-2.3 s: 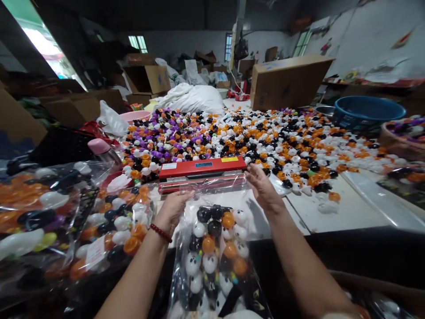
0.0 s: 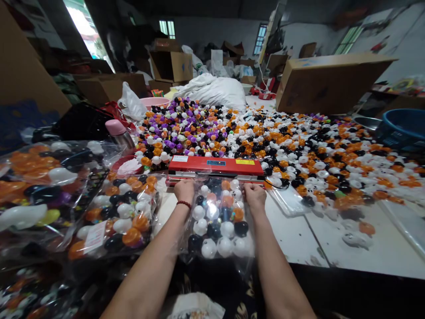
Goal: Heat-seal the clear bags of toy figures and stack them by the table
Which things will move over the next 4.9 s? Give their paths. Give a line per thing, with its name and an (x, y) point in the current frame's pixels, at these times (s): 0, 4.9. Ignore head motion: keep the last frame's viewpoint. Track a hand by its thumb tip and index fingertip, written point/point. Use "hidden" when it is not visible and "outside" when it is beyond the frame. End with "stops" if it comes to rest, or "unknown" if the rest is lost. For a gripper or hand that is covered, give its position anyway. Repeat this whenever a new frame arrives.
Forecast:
clear bag of toy figures: (218, 222) (211, 228)
left hand: (194, 181)/(193, 184) outside
right hand: (245, 185)/(244, 191) (224, 205)/(223, 201)

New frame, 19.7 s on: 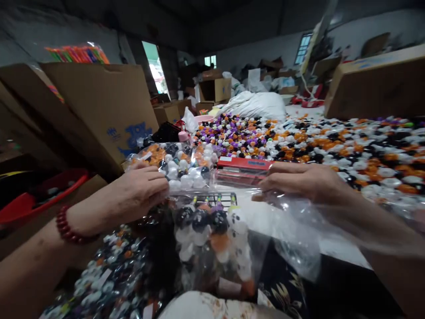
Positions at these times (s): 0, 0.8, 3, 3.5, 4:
clear bag of toy figures: (212, 244) (267, 212) (261, 216) (259, 210) (260, 204)
left hand: (168, 192)/(159, 199) (243, 204)/(241, 194) unknown

